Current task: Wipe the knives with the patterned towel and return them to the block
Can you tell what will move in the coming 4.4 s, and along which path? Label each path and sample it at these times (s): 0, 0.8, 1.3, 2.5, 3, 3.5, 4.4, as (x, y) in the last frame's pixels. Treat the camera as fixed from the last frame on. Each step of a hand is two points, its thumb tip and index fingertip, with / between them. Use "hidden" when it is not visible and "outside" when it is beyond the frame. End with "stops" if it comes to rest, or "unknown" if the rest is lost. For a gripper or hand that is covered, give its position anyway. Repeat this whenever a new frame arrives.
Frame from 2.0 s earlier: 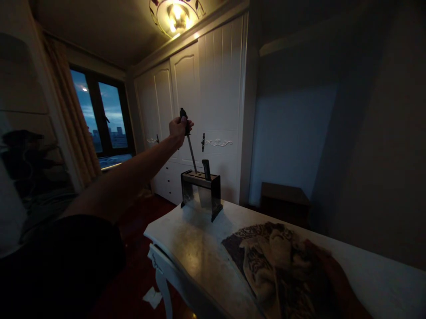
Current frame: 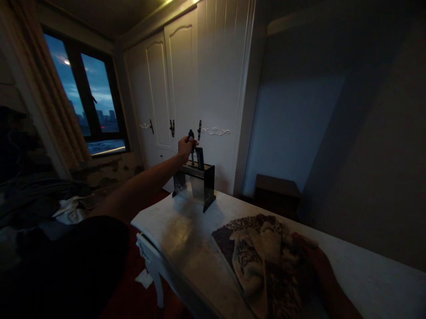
patterned towel: (261, 259) (261, 259) (261, 259) (261, 259) (269, 258) (289, 265) (285, 267)
left hand: (194, 137)/(194, 139) (198, 151)/(196, 152) (196, 153)/(194, 153) (204, 204)/(208, 206) (237, 239)/(241, 231) (270, 250)/(276, 238) (260, 237)/(264, 231)

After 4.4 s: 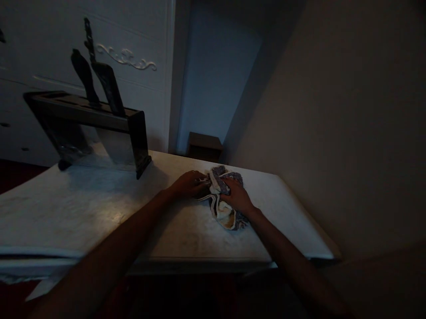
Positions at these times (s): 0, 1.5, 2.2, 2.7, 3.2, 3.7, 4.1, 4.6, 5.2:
patterned towel: (225, 198) (302, 228) (280, 198) stops
left hand: (204, 185)/(206, 180) (195, 180)/(200, 179) (194, 178)/(196, 182) (208, 191)/(212, 189) (214, 191)/(213, 191) (211, 185)/(210, 188) (207, 182)/(206, 186) (203, 186)/(204, 189) (200, 190)/(203, 192)
right hand: (220, 196)/(219, 180) (284, 214)/(270, 200) (223, 165)/(224, 179) (219, 169)/(223, 179) (218, 173)/(225, 185) (218, 174)/(218, 178) (217, 176)/(217, 176) (216, 178)/(212, 179) (215, 180)/(210, 180)

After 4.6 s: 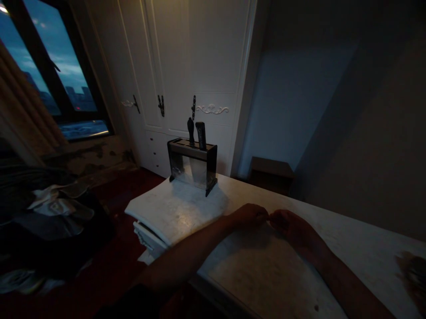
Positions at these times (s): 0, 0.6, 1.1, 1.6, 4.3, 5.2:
knife with curved black handle: (192, 136) (192, 136) (192, 136) (192, 136) (230, 142) (360, 158)
black and steel knife block: (192, 165) (192, 165) (192, 165) (192, 165) (223, 173) (336, 199)
left hand: (266, 218)/(267, 222) (262, 222)/(266, 225) (264, 219)/(264, 220) (253, 211)/(253, 214) (198, 158)/(209, 163) (306, 188)/(296, 179)
right hand: (283, 213)/(278, 212) (282, 215)/(275, 213) (284, 216)/(276, 212) (283, 215)/(275, 213) (244, 165)/(247, 156) (394, 190)/(384, 181)

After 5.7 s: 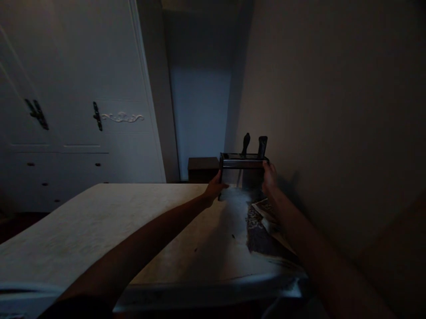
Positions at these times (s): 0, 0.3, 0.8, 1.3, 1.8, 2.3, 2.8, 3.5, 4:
right hand: (264, 161)/(262, 162) (270, 163)/(267, 164) (220, 205)/(216, 204) (178, 228)/(169, 229) (172, 224)/(167, 224) (171, 224)/(168, 225) (168, 224)/(169, 225) (168, 230)/(169, 228) (167, 230)/(168, 229)

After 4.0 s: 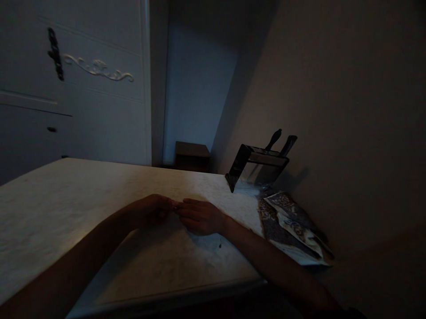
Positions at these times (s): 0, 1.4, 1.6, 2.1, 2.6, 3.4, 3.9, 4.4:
left hand: (176, 207)/(171, 209) (180, 202)/(179, 199) (181, 203)/(180, 202) (181, 200)/(180, 202) (181, 201)/(176, 205) (179, 195)/(175, 205) (180, 199)/(178, 205) (181, 205)/(179, 208)
right hand: (182, 224)/(182, 222) (181, 217)/(178, 216) (182, 217)/(178, 216) (188, 215)/(180, 215) (193, 210)/(185, 210) (208, 197)/(200, 197) (206, 199)/(200, 200) (211, 193)/(208, 192)

